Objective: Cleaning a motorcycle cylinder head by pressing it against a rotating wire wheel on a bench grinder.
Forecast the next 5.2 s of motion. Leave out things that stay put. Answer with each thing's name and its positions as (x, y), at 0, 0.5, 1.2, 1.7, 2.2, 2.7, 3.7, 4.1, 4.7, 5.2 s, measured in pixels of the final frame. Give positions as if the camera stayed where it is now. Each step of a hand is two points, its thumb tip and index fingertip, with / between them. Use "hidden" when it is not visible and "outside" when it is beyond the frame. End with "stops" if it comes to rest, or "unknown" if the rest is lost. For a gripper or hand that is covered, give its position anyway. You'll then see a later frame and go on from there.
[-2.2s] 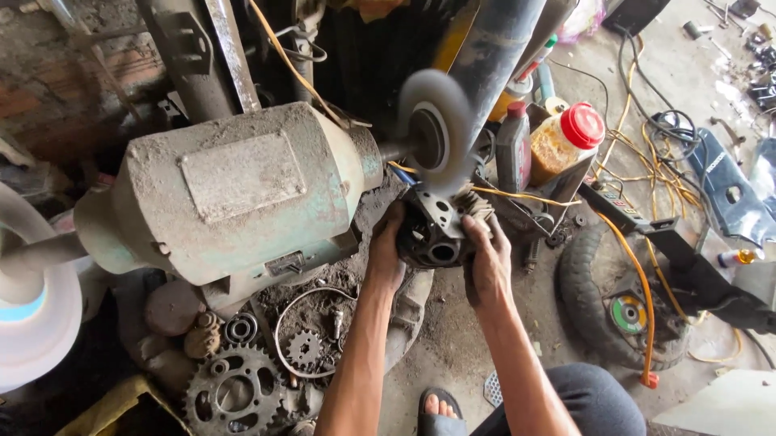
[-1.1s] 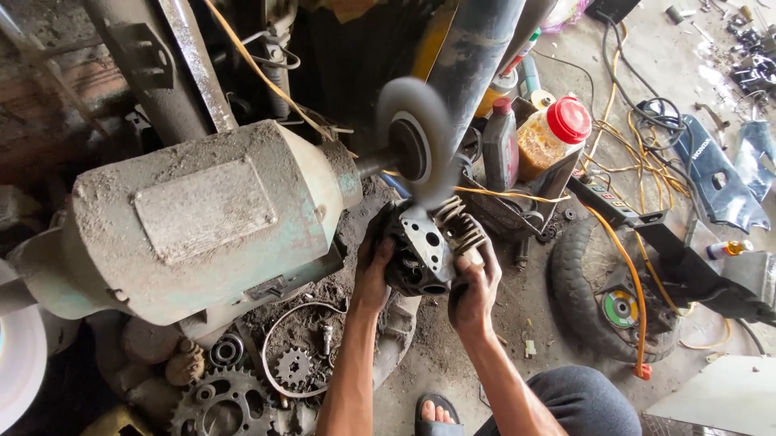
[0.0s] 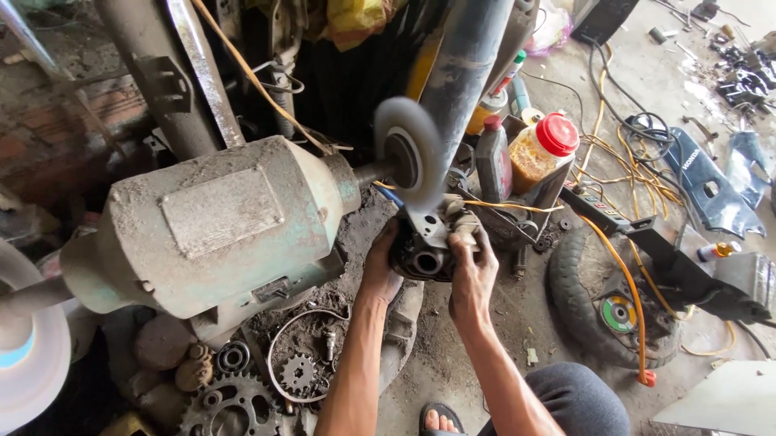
finned metal motorcycle cylinder head: (429, 240) (419, 255) (451, 321) (438, 253) (409, 246) (414, 231) (417, 250) (421, 253) (413, 260) (421, 265)
left hand: (400, 225)/(411, 214) (382, 240)/(391, 221) (425, 275)/(435, 288) (433, 271)/(411, 264) (433, 264)/(366, 241) (437, 235)/(372, 217) (443, 278)/(392, 259) (439, 278)/(402, 265) (417, 278)/(389, 267) (428, 295)/(410, 261)
right hand: (453, 237)/(461, 224) (441, 265)/(449, 247) (495, 242)/(491, 242) (465, 240)/(461, 225) (427, 228)/(418, 227) (433, 210)/(422, 221) (438, 240)/(425, 214) (451, 244)/(448, 213) (435, 243)/(439, 214) (447, 248)/(454, 220)

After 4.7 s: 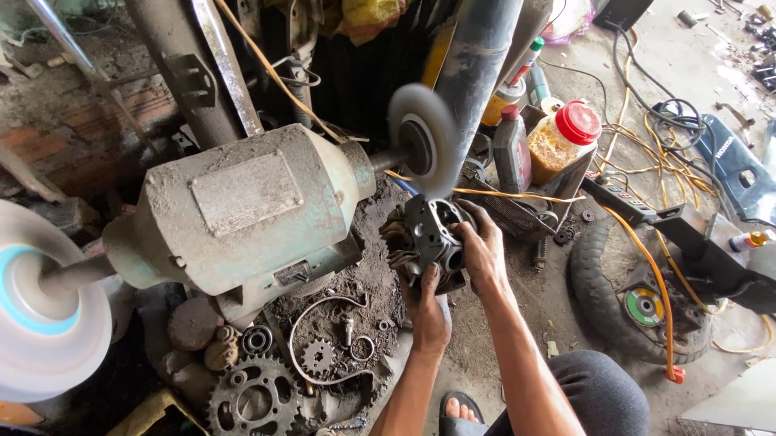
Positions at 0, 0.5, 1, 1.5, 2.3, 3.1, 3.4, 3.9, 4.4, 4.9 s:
finned metal motorcycle cylinder head: (427, 242) (435, 248) (434, 234) (418, 234) (435, 247) (434, 241) (435, 241) (441, 222) (451, 228) (442, 240)
left hand: (430, 260)/(404, 251) (442, 276)/(423, 244) (427, 248)/(421, 238) (418, 249)/(408, 242) (434, 277)/(419, 229) (434, 272)/(410, 216) (413, 243)/(410, 221) (398, 220)/(403, 214) (410, 219)/(416, 211) (409, 229)/(410, 226)
right hand: (448, 225)/(453, 197) (460, 229)/(468, 203) (444, 229)/(469, 197) (434, 228)/(457, 202) (441, 248)/(460, 212) (459, 227)/(466, 216) (484, 202)/(485, 211) (475, 171)/(463, 174) (490, 179)/(476, 177) (483, 198)/(458, 189)

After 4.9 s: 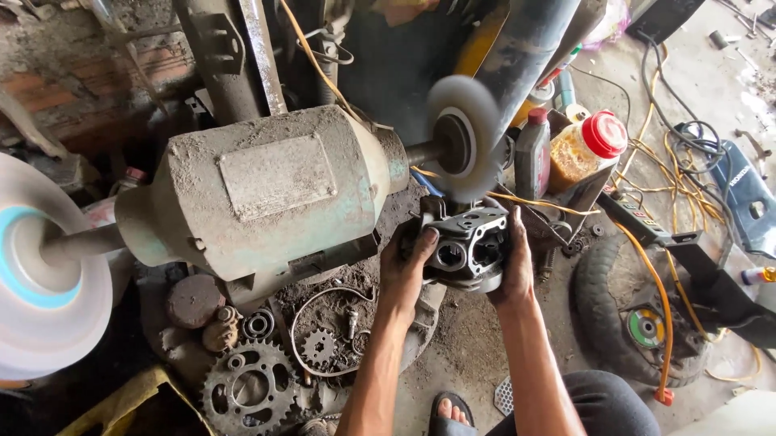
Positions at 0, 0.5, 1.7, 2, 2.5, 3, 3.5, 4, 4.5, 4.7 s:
finned metal motorcycle cylinder head: (464, 245) (454, 237) (459, 236) (462, 241) (457, 243) (443, 226) (440, 217) (463, 243) (463, 245) (465, 234)
left hand: (433, 231)/(430, 225) (410, 224)/(413, 226) (433, 228)/(422, 218) (464, 248)/(424, 205) (470, 255)/(418, 234) (466, 218)/(430, 220) (455, 220)/(411, 211) (485, 262)/(433, 213) (467, 261)/(428, 228) (474, 261)/(438, 217)
right hand: (515, 206)/(485, 193) (504, 201)/(479, 198) (482, 220)/(484, 210) (491, 236)/(483, 230) (499, 231)/(472, 236) (480, 212)/(449, 219) (479, 209)/(445, 216) (512, 234)/(477, 220) (503, 236)/(500, 208) (479, 256)/(512, 203)

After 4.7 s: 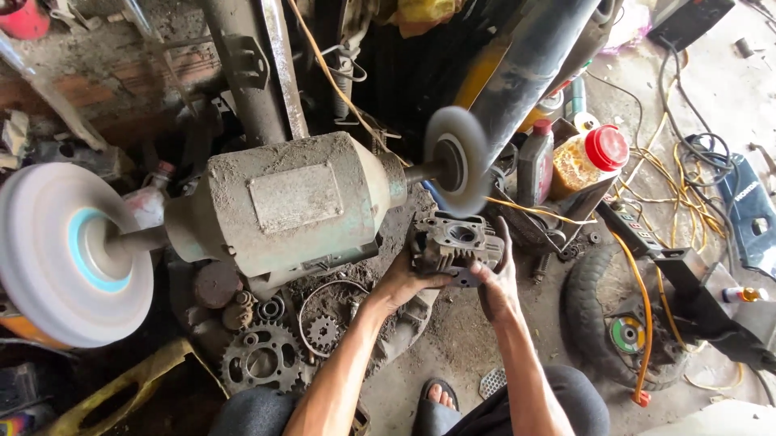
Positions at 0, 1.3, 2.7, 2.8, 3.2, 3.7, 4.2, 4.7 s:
finned metal motorcycle cylinder head: (457, 248) (437, 227) (431, 235) (433, 235) (450, 247) (432, 244) (427, 247) (458, 249)
left hand: (460, 276)/(434, 232) (440, 236)/(420, 231) (428, 249)/(423, 243) (427, 249)/(426, 242) (436, 265)/(436, 252) (424, 260)/(428, 248) (419, 266)/(421, 252) (436, 273)/(444, 243)
right hand: (468, 269)/(504, 220) (439, 245)/(465, 213) (429, 246)/(475, 201) (431, 247)/(479, 203) (440, 264)/(498, 215) (426, 268)/(469, 216) (418, 272)/(463, 219) (450, 271)/(500, 230)

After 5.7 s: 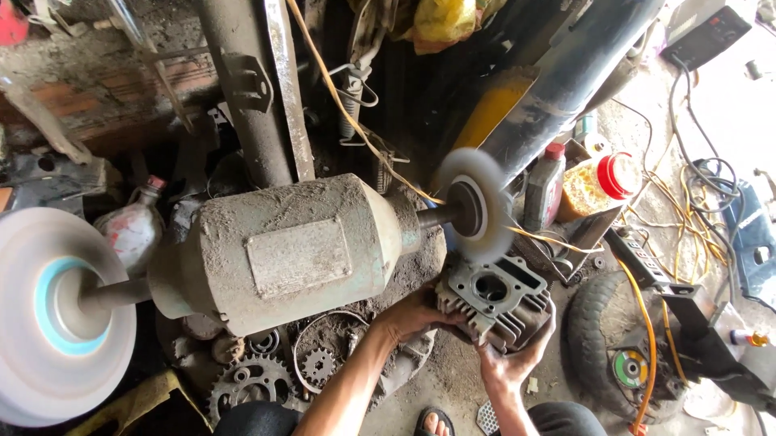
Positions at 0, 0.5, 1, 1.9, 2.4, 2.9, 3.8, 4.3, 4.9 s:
finned metal motorcycle cylinder head: (493, 302) (486, 305) (500, 284) (475, 279) (493, 286) (479, 293) (471, 281) stops
left hand: (458, 321)/(466, 269) (455, 324)/(457, 266) (469, 300)/(472, 257) (457, 296)/(452, 270) (470, 304)/(471, 267) (453, 316)/(448, 273) (468, 310)/(436, 262) (465, 291)/(454, 272) (458, 288)/(448, 269)
right hand: (478, 330)/(547, 302) (472, 333)/(541, 310) (487, 309)/(549, 284) (464, 303)/(526, 269) (485, 312)/(540, 282) (476, 320)/(528, 285) (478, 315)/(499, 269) (468, 308)/(506, 260) (470, 303)/(518, 262)

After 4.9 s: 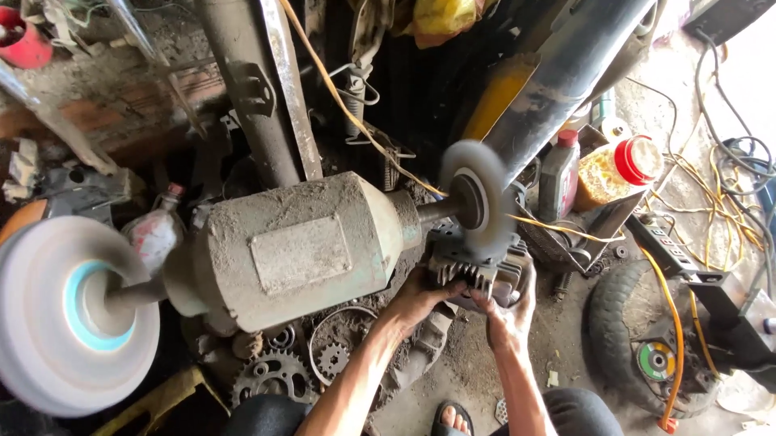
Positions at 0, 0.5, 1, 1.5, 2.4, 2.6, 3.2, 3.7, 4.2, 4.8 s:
finned metal motorcycle cylinder head: (478, 269) (499, 305) (469, 260) (459, 254) (487, 276) (486, 296) (460, 277) (468, 272) (473, 273) (471, 278)
left hand: (465, 278)/(457, 260) (433, 274)/(453, 257) (462, 278)/(442, 242) (475, 269)/(419, 234) (478, 304)/(454, 254) (437, 290)/(421, 256) (440, 285)/(432, 278) (474, 299)/(430, 265) (476, 295)/(413, 259) (480, 298)/(429, 266)
right hand: (478, 293)/(527, 251) (518, 311)/(532, 258) (515, 249)/(487, 241) (500, 232)/(472, 230) (529, 281)/(526, 262) (525, 287)/(506, 266) (514, 257)/(480, 244) (501, 236)/(472, 225) (517, 244)/(492, 236) (526, 247)/(501, 240)

